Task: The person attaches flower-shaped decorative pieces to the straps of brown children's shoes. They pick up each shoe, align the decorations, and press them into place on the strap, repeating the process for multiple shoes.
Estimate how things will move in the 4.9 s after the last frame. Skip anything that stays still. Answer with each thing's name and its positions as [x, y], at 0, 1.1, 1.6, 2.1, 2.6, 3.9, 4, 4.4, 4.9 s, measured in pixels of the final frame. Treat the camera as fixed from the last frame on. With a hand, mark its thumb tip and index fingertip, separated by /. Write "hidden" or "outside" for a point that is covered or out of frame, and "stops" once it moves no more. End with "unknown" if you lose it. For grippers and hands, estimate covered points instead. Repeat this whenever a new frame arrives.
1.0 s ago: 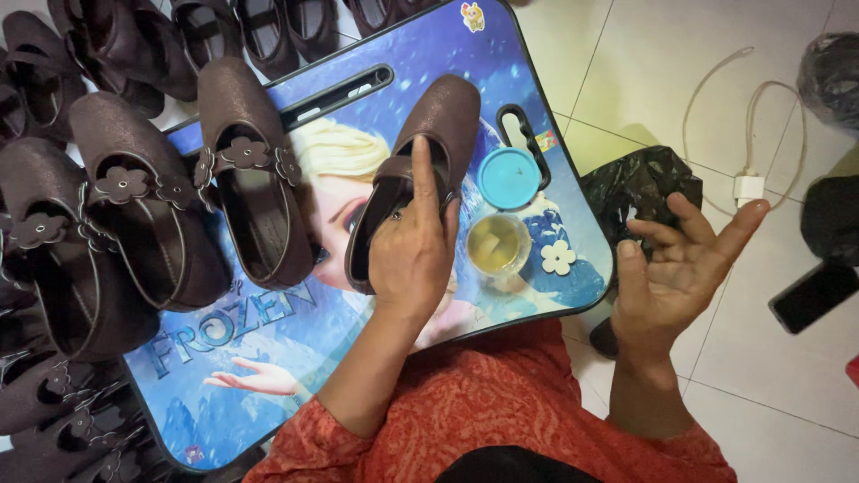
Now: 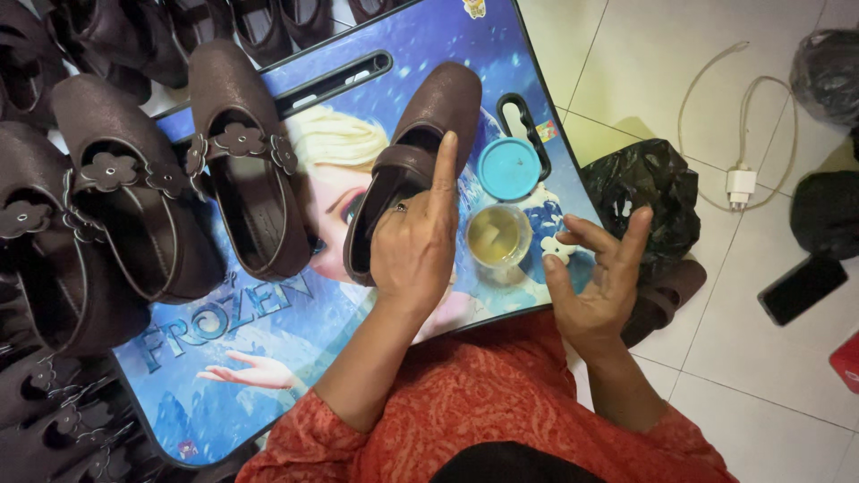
brown strap shoe: [413, 161] [468, 27] [407, 79] [391, 90] stops
brown flower decoration with white back: hidden [429, 252] [429, 252] [428, 248] [427, 243] [414, 290] [413, 291] [416, 287] [435, 297]
left hand: [448, 192]/[441, 132] outside [396, 83]/[370, 48] [444, 276]/[439, 246] [435, 276]/[431, 240] [400, 276]/[407, 280] [399, 276]/[406, 281] [397, 273]/[406, 276] [418, 276]/[431, 283]
right hand: [548, 260]/[645, 212] [511, 276]/[539, 237] [467, 279]/[497, 232] [463, 275]/[494, 230] [477, 303]/[510, 268] [448, 301]/[416, 284] [444, 306]/[411, 290] [448, 309]/[416, 290] [456, 291]/[453, 261]

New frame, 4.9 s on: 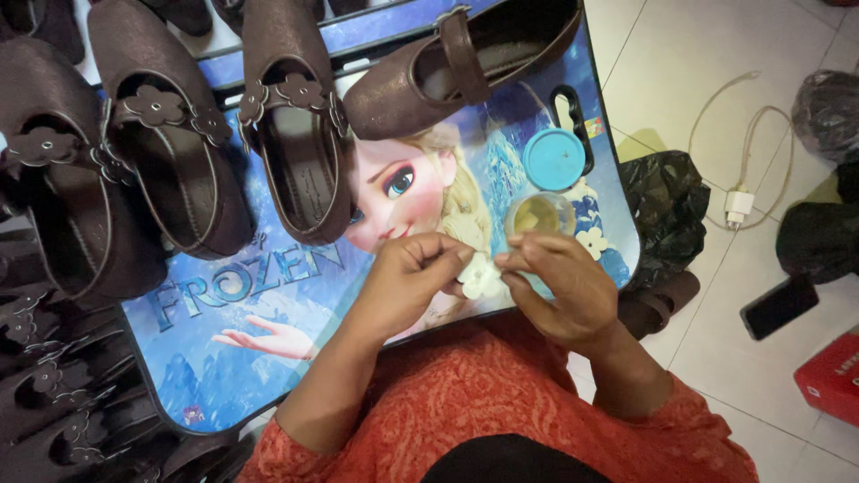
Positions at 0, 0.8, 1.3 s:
brown flower decoration with white back: [479, 276] [482, 259] [489, 273]
left hand: [464, 254]/[473, 263] [466, 243]/[469, 245] [479, 253]/[486, 260]
right hand: [509, 271]/[530, 237] [527, 289]/[511, 292] [514, 271]/[555, 222]

